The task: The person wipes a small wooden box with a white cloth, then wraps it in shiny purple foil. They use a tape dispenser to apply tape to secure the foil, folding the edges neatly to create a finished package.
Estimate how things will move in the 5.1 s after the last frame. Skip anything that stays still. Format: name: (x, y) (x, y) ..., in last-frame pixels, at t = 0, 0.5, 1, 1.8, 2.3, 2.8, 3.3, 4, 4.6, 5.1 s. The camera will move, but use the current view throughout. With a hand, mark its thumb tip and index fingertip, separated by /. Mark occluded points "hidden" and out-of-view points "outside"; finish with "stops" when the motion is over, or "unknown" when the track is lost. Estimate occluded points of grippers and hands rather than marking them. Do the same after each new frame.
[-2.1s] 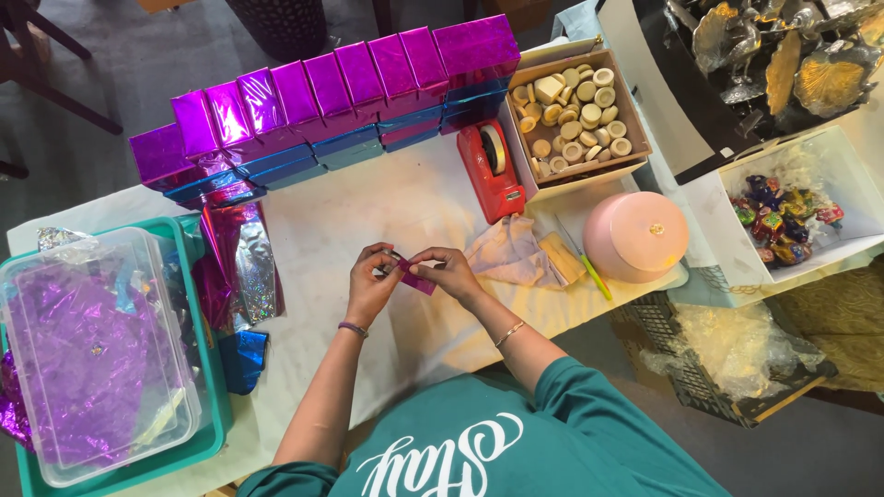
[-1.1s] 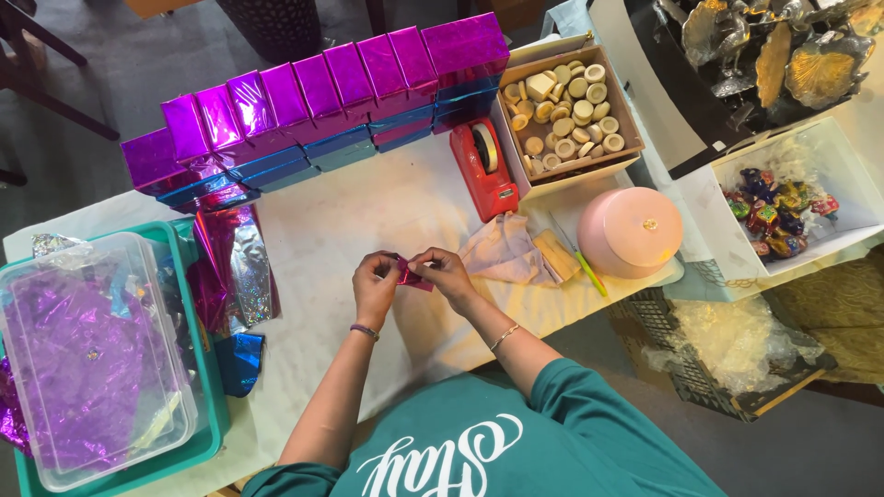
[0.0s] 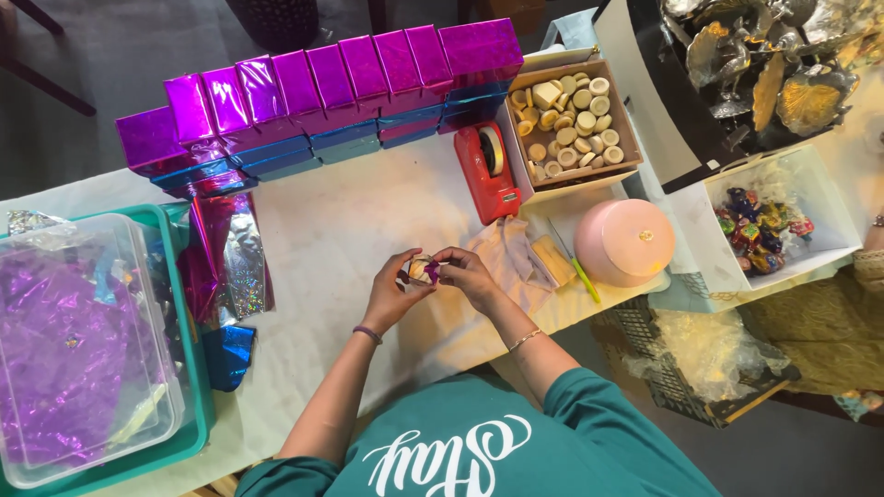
left hand: (433, 288)/(421, 250) (433, 271)/(420, 262) (427, 267)/(421, 263) (415, 277)/(405, 262) (414, 278)/(414, 272) (417, 278)/(408, 263) (415, 271)/(409, 270) (419, 275)/(413, 261) stops

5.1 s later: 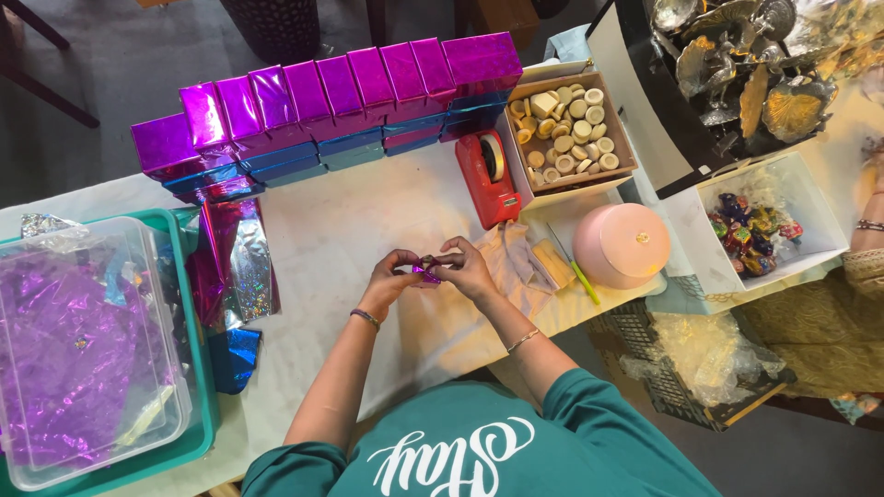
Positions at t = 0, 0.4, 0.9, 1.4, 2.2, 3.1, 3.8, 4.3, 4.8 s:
small wooden box wrapped in purple foil: (427, 271) (426, 273) (423, 272) (421, 276) (429, 278) (426, 275) (410, 260) (415, 256) (425, 265)
left hand: (420, 275)/(416, 260) (418, 273)/(418, 259) (417, 280)/(416, 271) (401, 271)/(397, 255) (420, 293)/(419, 284) (427, 289)/(427, 275) (395, 263)/(389, 250) (413, 270)/(412, 257) (427, 281)/(426, 267)
right hand: (434, 268)/(442, 255) (434, 267)/(429, 261) (432, 279)/(430, 270) (439, 285)/(434, 278) (444, 284)/(439, 281) (438, 274)/(437, 266) (492, 242)/(489, 238) (523, 202)/(528, 191) (515, 192)/(517, 190)

